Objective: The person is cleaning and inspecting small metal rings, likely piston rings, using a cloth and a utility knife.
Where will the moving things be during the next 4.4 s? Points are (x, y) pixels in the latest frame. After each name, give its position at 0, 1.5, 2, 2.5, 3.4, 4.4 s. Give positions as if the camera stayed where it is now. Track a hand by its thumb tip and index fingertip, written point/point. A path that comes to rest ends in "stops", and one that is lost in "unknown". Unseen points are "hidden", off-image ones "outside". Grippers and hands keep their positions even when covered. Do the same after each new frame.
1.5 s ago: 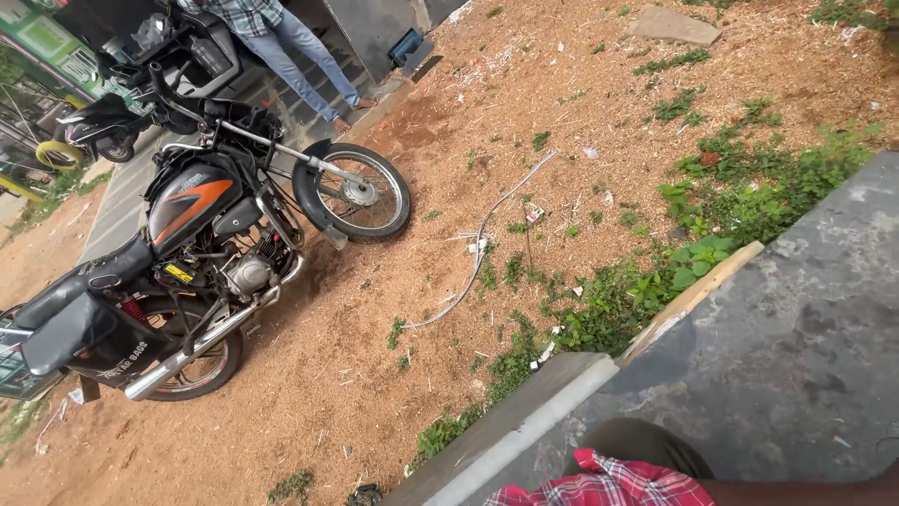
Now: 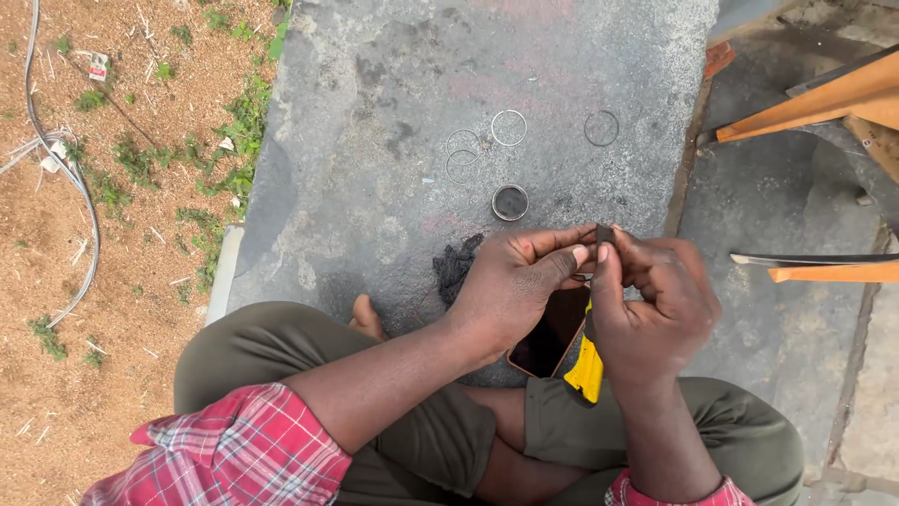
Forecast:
dark metal piston ring: (584, 256) (587, 257) (581, 251) (583, 253) (580, 254) (528, 163)
yellow utility knife: (593, 337) (600, 340) (603, 337) (604, 329) (604, 331) (506, 303)
smartphone in orange case: (551, 327) (551, 327) (551, 327) (551, 327) (551, 327) (550, 295)
left hand: (579, 249)/(601, 233) (579, 247)/(599, 235) (567, 238)/(587, 228) (573, 253)/(594, 240) (568, 237)/(586, 224) (515, 162)/(539, 134)
right hand: (608, 244)/(618, 240) (609, 251)/(618, 244) (604, 250)/(612, 236) (605, 237)/(617, 227) (607, 237)/(615, 229) (525, 297)/(603, 253)

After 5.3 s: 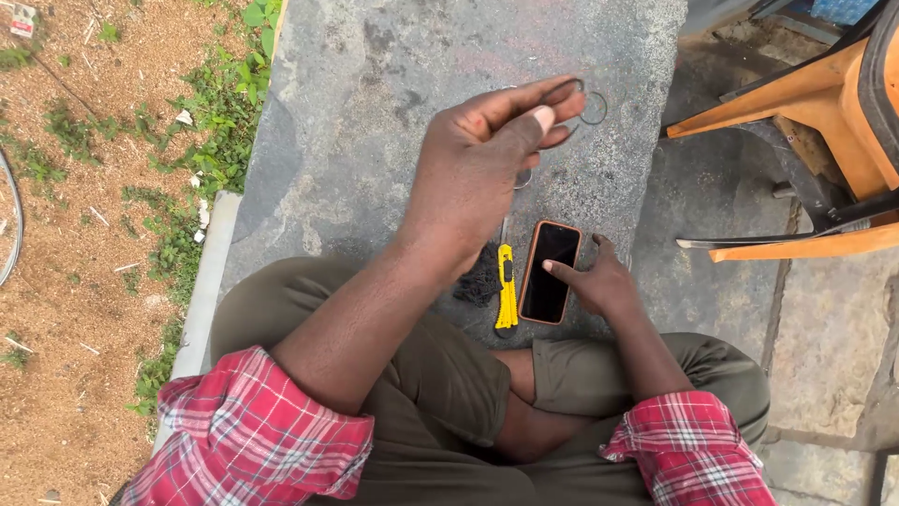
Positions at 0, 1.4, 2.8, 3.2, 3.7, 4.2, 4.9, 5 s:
dark metal piston ring: (558, 110) (556, 159) (591, 172) (590, 170) (597, 166) (588, 158) (605, 159) (600, 161)
left hand: (544, 112)/(567, 80) (548, 152)/(557, 140) (576, 170)/(596, 150) (576, 171)/(598, 148) (581, 163)/(605, 142) (576, 156)/(598, 132) (580, 163)/(609, 137) (576, 164)/(607, 138)
right hand: (546, 269)/(606, 232) (562, 264)/(595, 201) (546, 287)/(590, 207) (544, 292)/(590, 206) (547, 292)/(589, 208) (540, 288)/(591, 204) (472, 285)/(467, 276) (473, 281)/(466, 273)

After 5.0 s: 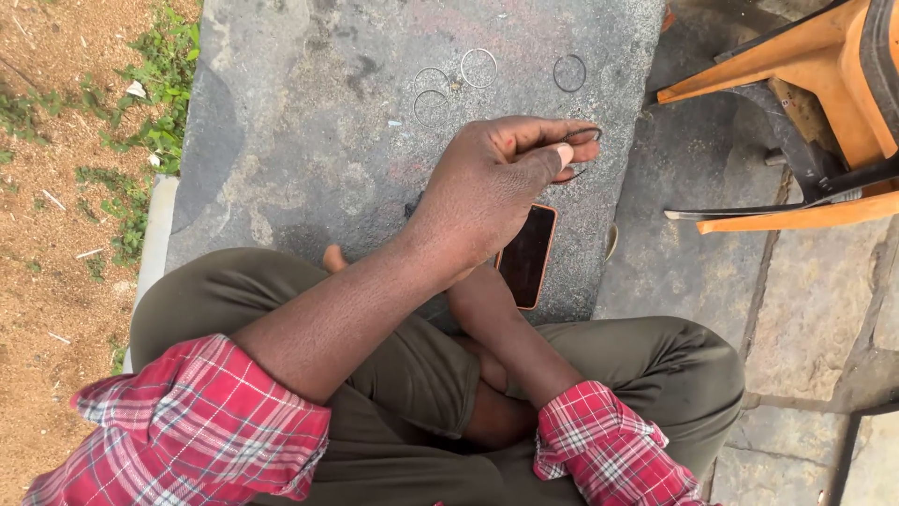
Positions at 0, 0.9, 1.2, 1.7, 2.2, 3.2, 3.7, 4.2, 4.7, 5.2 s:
dark metal piston ring: (576, 155) (572, 150) (565, 158) (571, 158) (588, 161) (589, 168) stops
left hand: (550, 158)/(584, 130) (557, 147)/(583, 124) (558, 153)/(578, 135) (559, 155)/(583, 134) (572, 161)/(598, 134) (578, 169)/(603, 145) (581, 168)/(605, 143) (574, 164)/(601, 139) stops
right hand: (449, 274)/(443, 266) (542, 312)/(564, 296) (523, 309)/(553, 292) (521, 304)/(555, 290) (521, 311)/(549, 278) (528, 315)/(558, 269) (530, 271)/(553, 271) (541, 253)/(564, 271) (527, 280)/(569, 268) (534, 273)/(572, 256)

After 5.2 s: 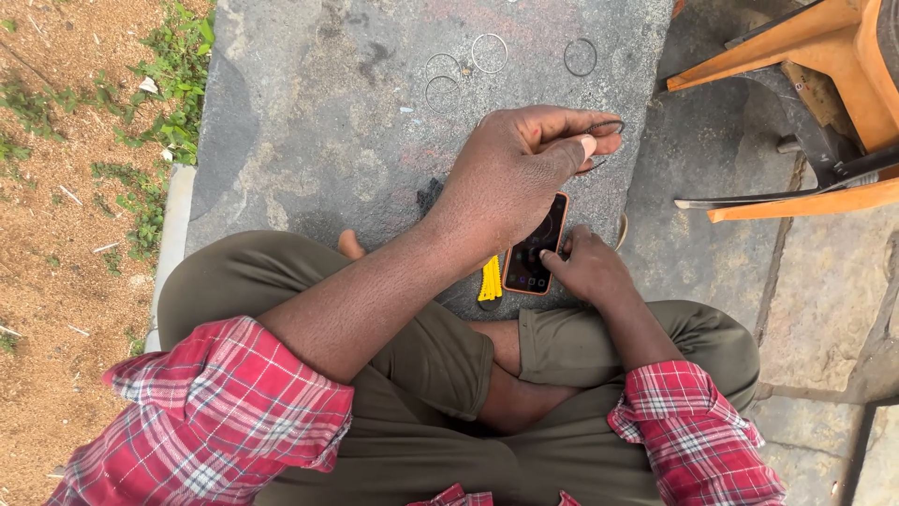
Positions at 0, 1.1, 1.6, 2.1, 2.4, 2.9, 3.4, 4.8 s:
dark metal piston ring: (598, 146) (601, 145) (593, 152) (598, 150) (597, 150) (601, 150) (599, 150) (549, 120)
yellow utility knife: (490, 271) (490, 271) (490, 271) (490, 271) (490, 271) (490, 271) (490, 271) (505, 240)
left hand: (577, 148)/(609, 123) (585, 148)/(608, 123) (576, 148)/(603, 127) (580, 148)/(607, 127) (582, 149)/(606, 129) (582, 147)/(608, 126) (583, 147)/(609, 125) (543, 114)/(556, 101)
right hand: (538, 261)/(577, 244) (512, 284)/(576, 239) (519, 263)/(570, 249) (563, 212)/(583, 228) (580, 223)/(578, 218) (556, 244)/(547, 227) (553, 243)/(547, 226) (467, 228)/(478, 222)

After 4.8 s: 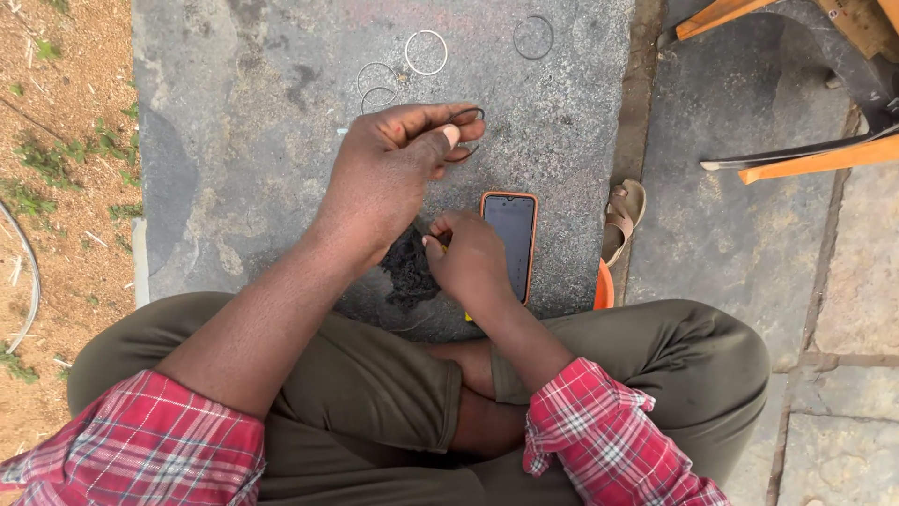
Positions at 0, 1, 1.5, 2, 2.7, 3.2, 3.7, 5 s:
dark metal piston ring: (461, 135) (492, 179) (493, 185) (481, 174) (497, 187) (496, 183) (494, 184) (505, 181)
yellow utility knife: (452, 260) (528, 243) (522, 266) (577, 277) (575, 271) (575, 230) (563, 217) (557, 223)
left hand: (448, 132)/(470, 112) (485, 174)/(510, 155) (485, 188)/(502, 166) (472, 173)/(495, 156) (481, 186)/(512, 169) (478, 184)/(514, 166) (474, 184)/(511, 165) (489, 177)/(520, 156)
right hand: (428, 244)/(438, 236) (520, 189)/(525, 133) (513, 193)/(527, 142) (538, 286)/(550, 253) (542, 286)/(508, 227) (541, 245)/(541, 195) (522, 245)/(542, 189) (507, 251)/(533, 176)

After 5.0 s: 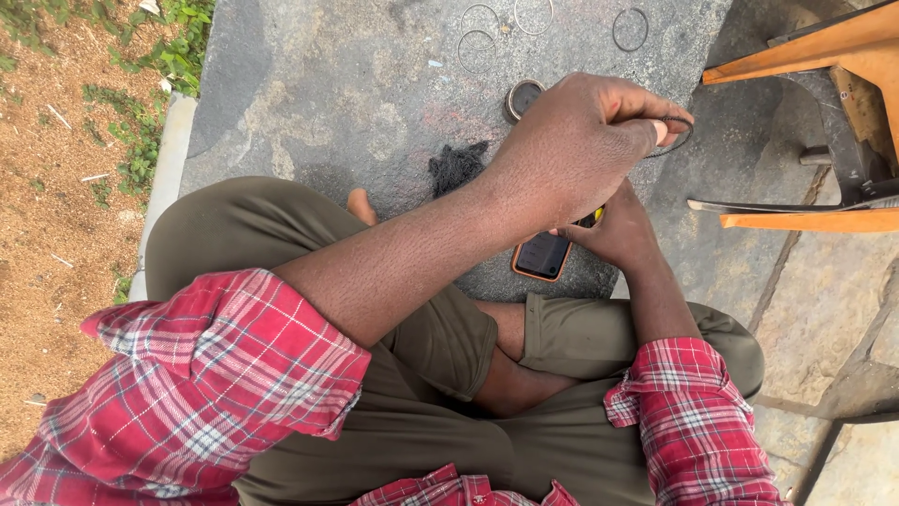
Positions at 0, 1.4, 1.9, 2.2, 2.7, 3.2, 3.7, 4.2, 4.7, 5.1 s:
dark metal piston ring: (664, 136) (654, 104) (621, 63) (620, 56) (627, 96) (597, 116) (589, 134) (614, 144) (621, 149) (629, 154)
yellow utility knife: (597, 215) (611, 289) (610, 288) (604, 288) (613, 239) (642, 225) (679, 196) (653, 219) (630, 221) (630, 229)
left hand: (661, 128)/(679, 119) (645, 89)/(671, 72) (599, 45)/(630, 43) (601, 32)/(621, 52) (617, 72)/(643, 66) (600, 89)/(610, 98) (590, 113)/(596, 122) (601, 125)/(620, 117) (615, 134)/(638, 124) (628, 146)/(641, 133)
right hand: (551, 230)/(589, 166) (545, 295)/(548, 265) (548, 290)/(549, 258) (545, 303)/(538, 268) (579, 234)/(594, 218) (669, 167)/(640, 135) (767, 154)/(665, 163) (663, 157)/(702, 136) (646, 151)/(672, 139) (645, 152)/(671, 137)

